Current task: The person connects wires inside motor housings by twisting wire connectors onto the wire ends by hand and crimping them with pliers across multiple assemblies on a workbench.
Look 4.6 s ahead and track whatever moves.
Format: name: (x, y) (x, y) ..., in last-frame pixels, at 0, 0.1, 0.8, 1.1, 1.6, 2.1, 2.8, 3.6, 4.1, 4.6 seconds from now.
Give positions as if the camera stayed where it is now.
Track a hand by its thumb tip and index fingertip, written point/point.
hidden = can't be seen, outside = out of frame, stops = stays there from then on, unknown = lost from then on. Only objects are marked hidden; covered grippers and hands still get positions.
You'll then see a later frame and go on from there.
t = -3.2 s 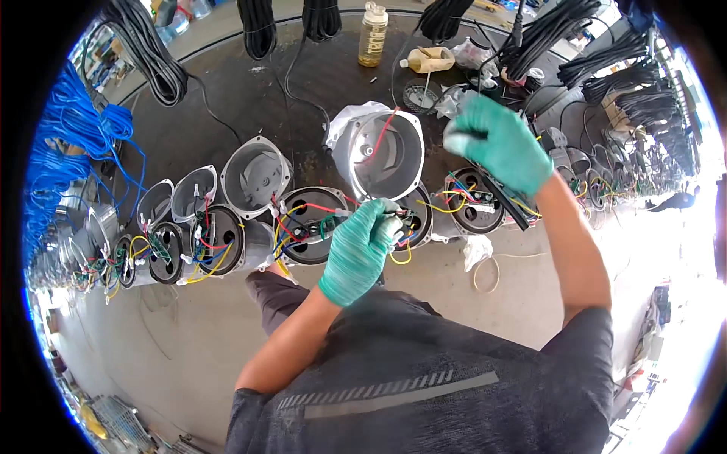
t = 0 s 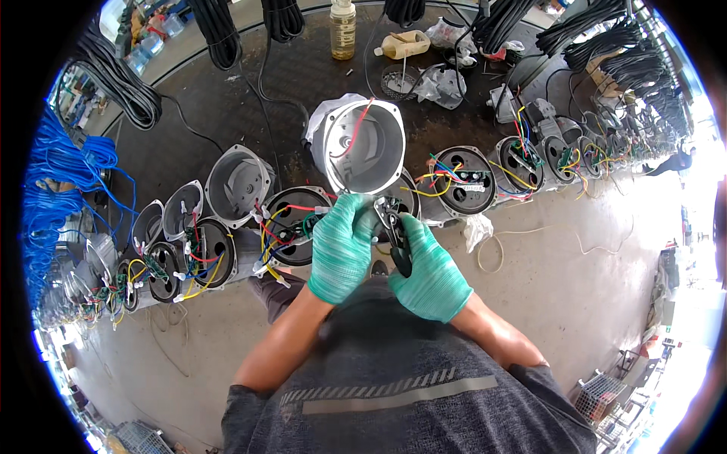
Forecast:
black-handled crimping pliers: (394, 233) (395, 233) (503, 170) (483, 171) (498, 182) stops
gray metal motor housing cover: (363, 148) (363, 148) (363, 148) (363, 148) (363, 148) (363, 148) (392, 145) (355, 148) stops
left hand: (378, 210)/(372, 200) (378, 210)/(373, 199) (379, 211)/(377, 202) (376, 209)/(373, 200) (376, 208)/(374, 202) (358, 203)/(346, 197) (352, 157)/(356, 134) (331, 181)/(335, 167) (350, 197)/(352, 185) (358, 193)/(353, 186)
right hand: (398, 271)/(405, 214) (400, 266)/(405, 213) (486, 196)/(485, 144) (470, 188)/(463, 146) (345, 136)/(354, 119) (373, 166)/(380, 158) (388, 141)/(389, 135) (339, 212)/(349, 204) (390, 197)/(387, 189) (395, 222)/(391, 211)

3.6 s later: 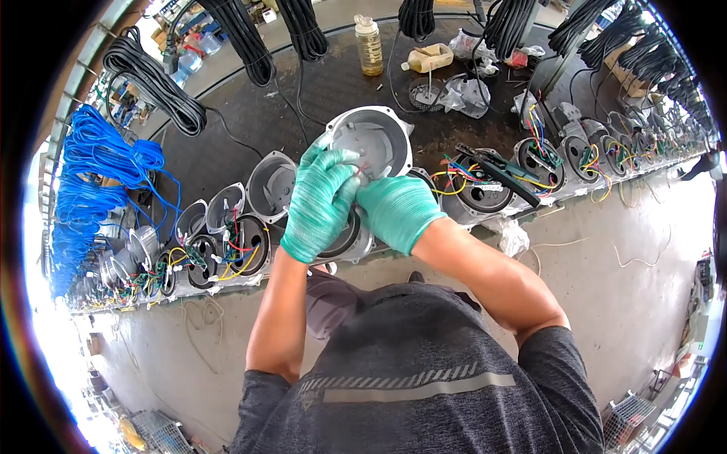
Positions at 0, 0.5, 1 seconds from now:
left hand: (355, 181)/(358, 168) (373, 196)/(374, 184) (380, 192)/(376, 186)
right hand: (365, 210)/(374, 204) (408, 195)/(407, 189) (413, 217)/(409, 208)

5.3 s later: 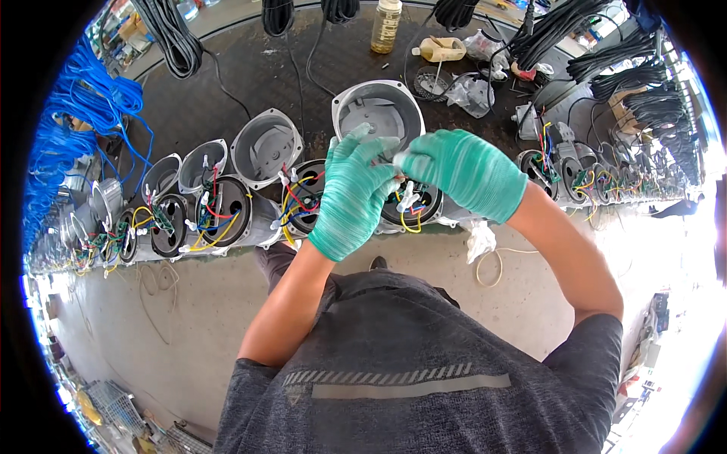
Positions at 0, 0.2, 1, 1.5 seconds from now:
left hand: (385, 171)/(394, 151) (386, 172)/(394, 149) (389, 179)/(388, 167) (399, 196)/(401, 183)
right hand: (423, 178)/(405, 167) (419, 187)/(403, 177) (420, 179)/(414, 173) (367, 129)/(365, 129)

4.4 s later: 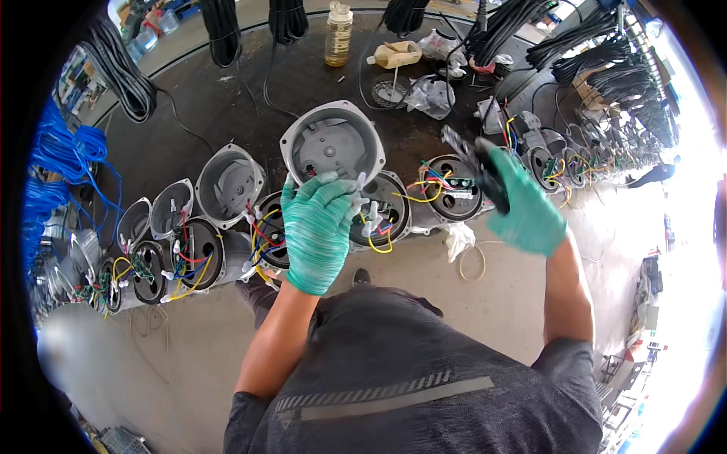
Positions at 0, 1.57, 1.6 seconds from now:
black-handled crimping pliers: (480, 166) (429, 277) (433, 282)
gray metal motor housing cover: (333, 149) (332, 165) (334, 163)
white wire connector cap: (358, 201) (348, 220) (347, 219)
left hand: (361, 184)/(364, 175) (357, 226)/(357, 218) (351, 227)/(350, 219)
right hand: (458, 195)/(456, 141) (426, 307)/(425, 245) (431, 318)/(428, 253)

